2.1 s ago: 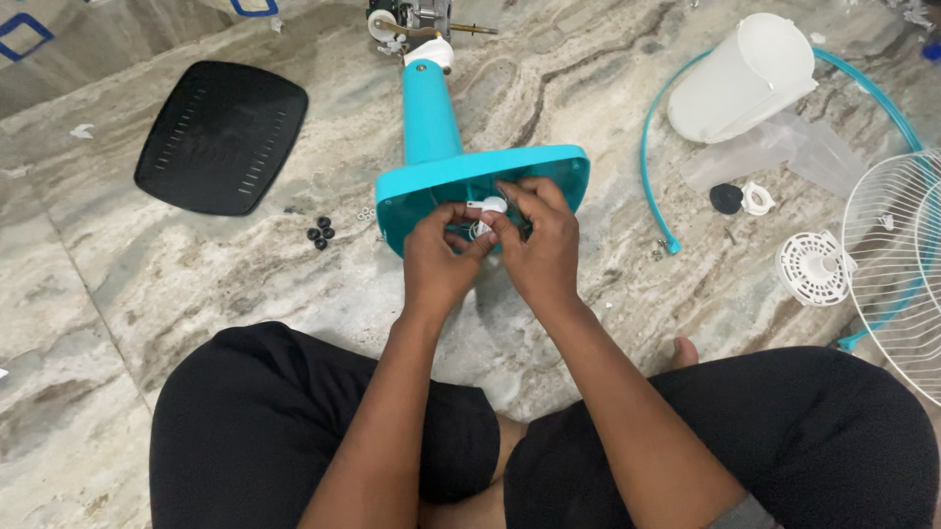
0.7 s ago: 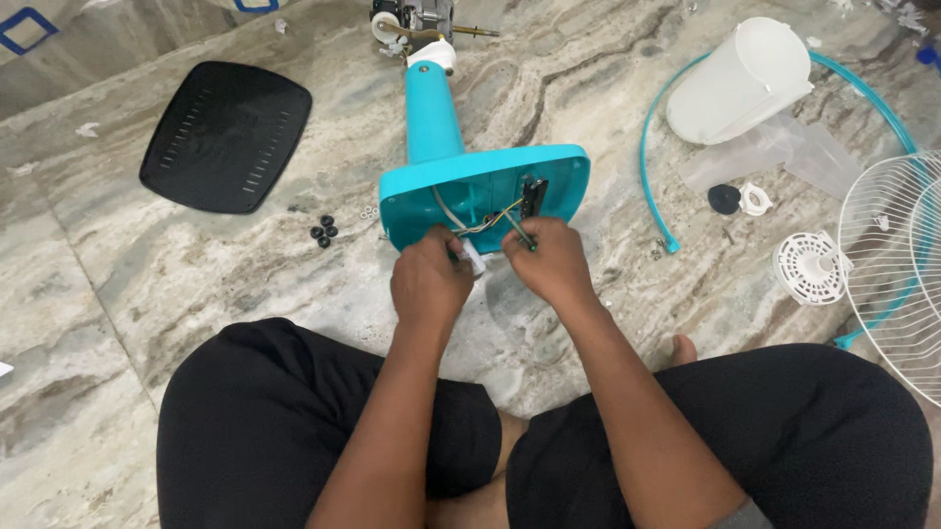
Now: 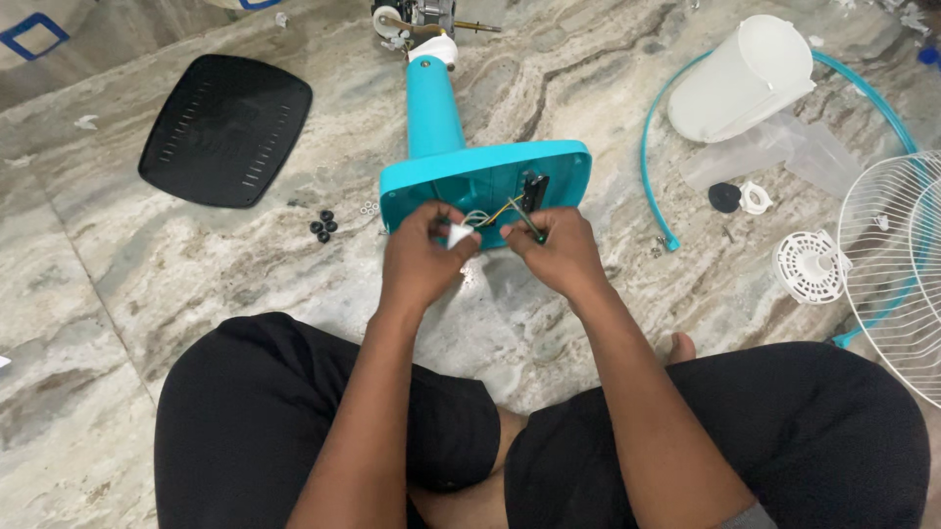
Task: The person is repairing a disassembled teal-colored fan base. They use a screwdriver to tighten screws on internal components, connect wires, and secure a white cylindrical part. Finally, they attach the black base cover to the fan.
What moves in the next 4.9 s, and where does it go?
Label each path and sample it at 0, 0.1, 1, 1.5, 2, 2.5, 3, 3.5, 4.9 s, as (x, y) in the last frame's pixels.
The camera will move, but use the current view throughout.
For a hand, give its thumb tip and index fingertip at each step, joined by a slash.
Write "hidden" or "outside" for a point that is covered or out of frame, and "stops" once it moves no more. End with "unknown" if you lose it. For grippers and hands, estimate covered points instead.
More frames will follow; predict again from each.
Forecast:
white cylindrical capacitor: (459, 235) (457, 223) (485, 188) (487, 183) (489, 186) (493, 184) (493, 195) (494, 217) (486, 203)
green-handled screwdriver: (534, 229) (533, 223) (536, 210) (535, 207) (536, 211) (540, 207) (539, 210) (532, 219) (532, 224)
left hand: (477, 243)/(455, 223) (473, 224)/(447, 200) (468, 203)/(453, 173) (470, 190)/(465, 174) (471, 195)/(467, 177) (476, 198)/(468, 174) (480, 199)/(479, 175) (482, 230)/(479, 193) (485, 217)/(467, 197)
right hand: (505, 231)/(516, 241) (503, 224)/(509, 225) (503, 198)/(511, 192) (510, 189)/(511, 177) (509, 193)/(513, 180) (515, 189)/(517, 173) (512, 193)/(518, 180) (495, 237)/(505, 203) (499, 209)/(516, 209)

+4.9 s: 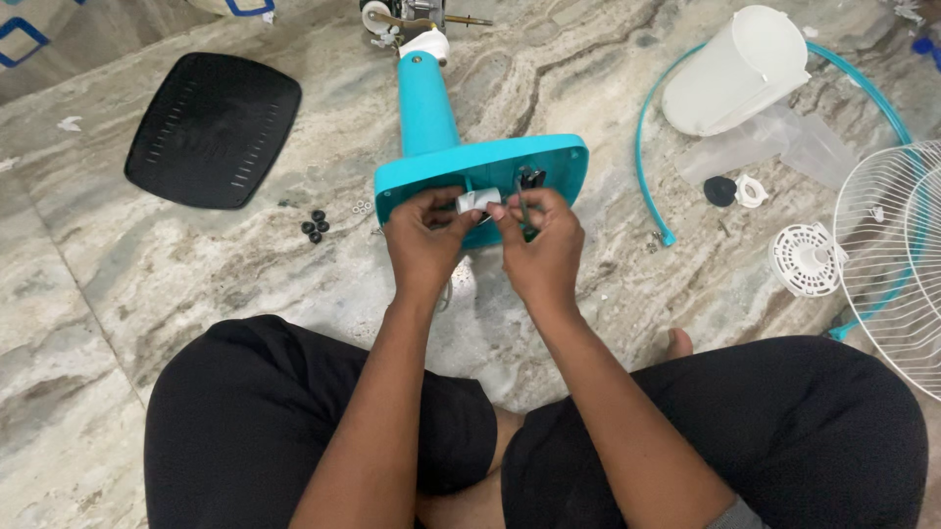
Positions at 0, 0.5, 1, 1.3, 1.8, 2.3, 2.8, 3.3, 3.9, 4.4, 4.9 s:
green-handled screwdriver: (526, 222) (519, 221) (504, 213) (509, 208) (506, 209) (506, 209) (508, 208) (513, 208) (512, 216) (520, 238) (501, 249)
right hand: (493, 207)/(510, 207) (476, 211)/(483, 206) (466, 206)/(473, 201) (473, 202)/(479, 199) (469, 201)/(477, 200) (470, 198)/(484, 201) (466, 197)/(486, 201) (471, 197)/(487, 199) (494, 219)/(494, 191) (517, 253)/(525, 237) (494, 263)/(509, 250)

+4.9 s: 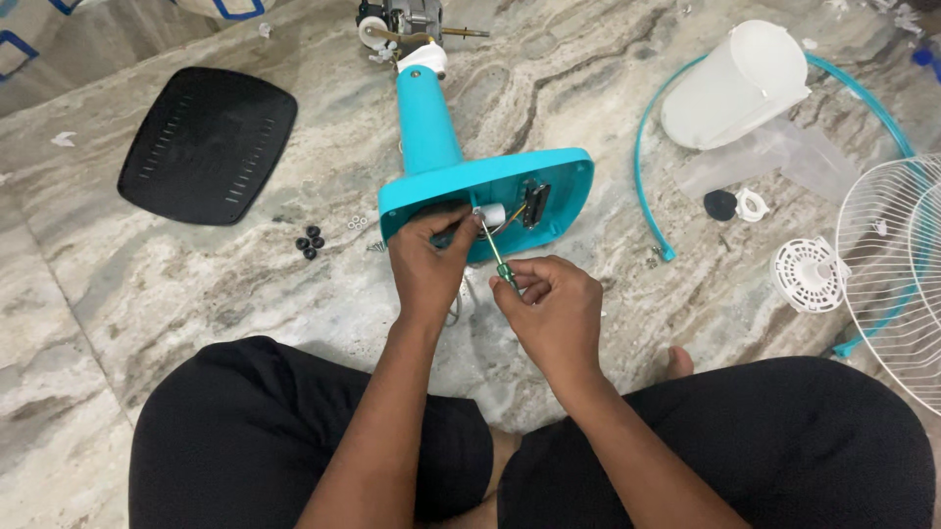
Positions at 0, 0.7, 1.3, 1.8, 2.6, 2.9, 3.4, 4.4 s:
right hand: (494, 281)/(509, 268) (491, 284)/(505, 265) (491, 281)/(503, 264) (494, 279)/(503, 264) (498, 263)/(503, 259) (500, 259)/(500, 264) (498, 275)/(511, 251) (511, 263)/(515, 254)

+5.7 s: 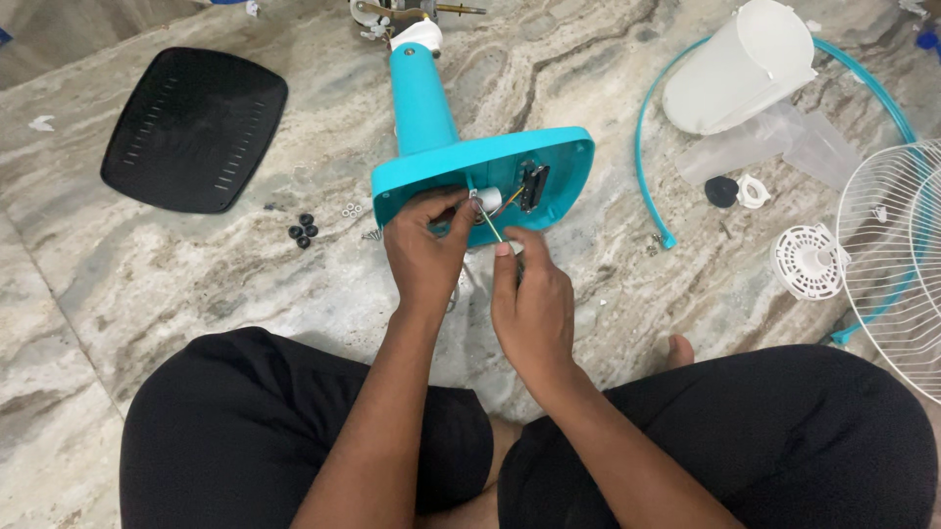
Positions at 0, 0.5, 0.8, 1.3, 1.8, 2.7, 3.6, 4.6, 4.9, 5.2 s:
left hand: (475, 202)/(465, 190) (475, 201)/(467, 188) (475, 204)/(463, 189) (476, 221)/(443, 149) (468, 213)/(438, 146) (468, 210)/(440, 151) (454, 206)/(441, 150) (465, 207)/(439, 151) (459, 206)/(439, 150) (434, 197)/(441, 150)
right hand: (501, 246)/(507, 232) (492, 250)/(502, 247) (501, 245)/(503, 252) (502, 245)/(505, 242) (494, 253)/(505, 231) (505, 240)/(500, 256) (502, 248)/(505, 234) (492, 250)/(498, 242) (502, 252)/(510, 236) (492, 240)/(495, 233)

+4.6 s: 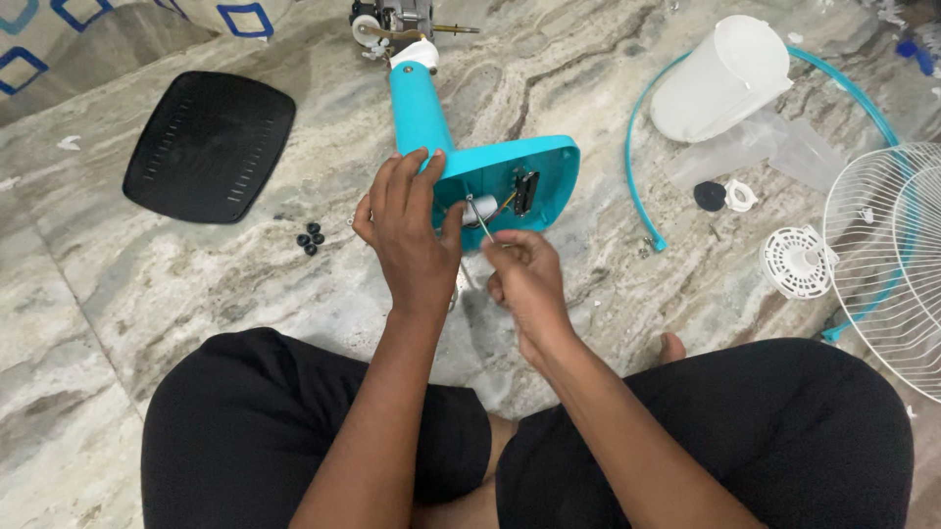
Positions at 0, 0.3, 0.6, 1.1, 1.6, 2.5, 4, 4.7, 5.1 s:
left hand: (464, 211)/(439, 158) (458, 209)/(439, 157) (434, 201)/(440, 157) (440, 206)/(444, 158) (435, 188)/(446, 159) (465, 216)/(444, 151) (449, 189)/(443, 148) (434, 186)/(440, 154) (434, 187)/(442, 155)
right hand: (489, 251)/(494, 244) (498, 252)/(506, 237) (488, 240)/(491, 234) (494, 230)/(501, 232) (506, 230)/(483, 238) (493, 252)/(498, 231) (488, 249)/(494, 229) (497, 243)/(477, 245) (489, 239)/(492, 229)

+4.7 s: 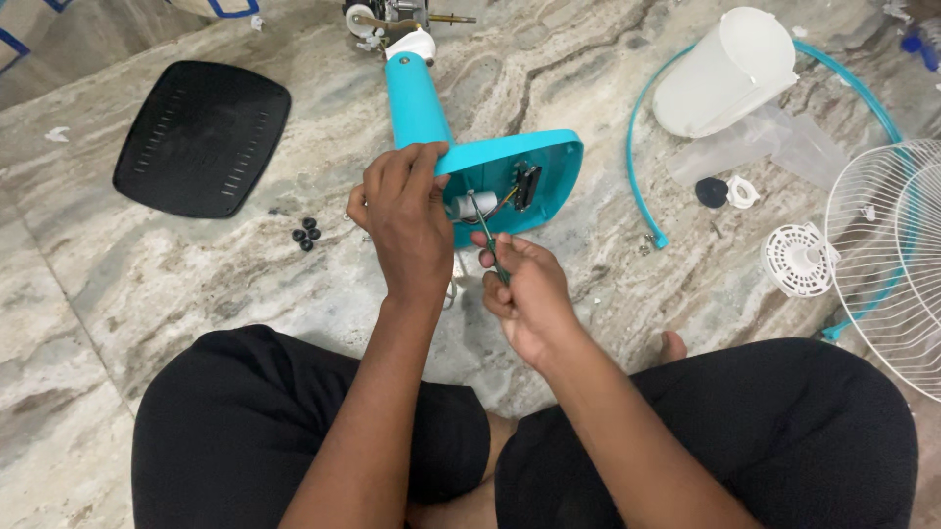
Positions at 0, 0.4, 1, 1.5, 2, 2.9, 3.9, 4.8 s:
green-handled screwdriver: (491, 245) (495, 232) (496, 236) (497, 232) (497, 237) (490, 231) (564, 234) (502, 276)
teal fan base with motor: (468, 165) (470, 164) (469, 166) (469, 163) (470, 166) (466, 162) (489, 175) (475, 172)
left hand: (435, 180)/(441, 147) (435, 181)/(443, 148) (434, 182)/(444, 152) (435, 178)/(444, 146) (432, 180)/(447, 148) (429, 177)/(444, 146) (421, 214)/(401, 168) (324, 193)/(317, 190)
right hand: (499, 239)/(479, 241) (491, 234)/(494, 224) (501, 229)/(485, 229) (491, 230)/(490, 223) (499, 223)/(482, 226) (491, 218)/(480, 225) (567, 242)/(559, 248) (492, 288)/(496, 282)

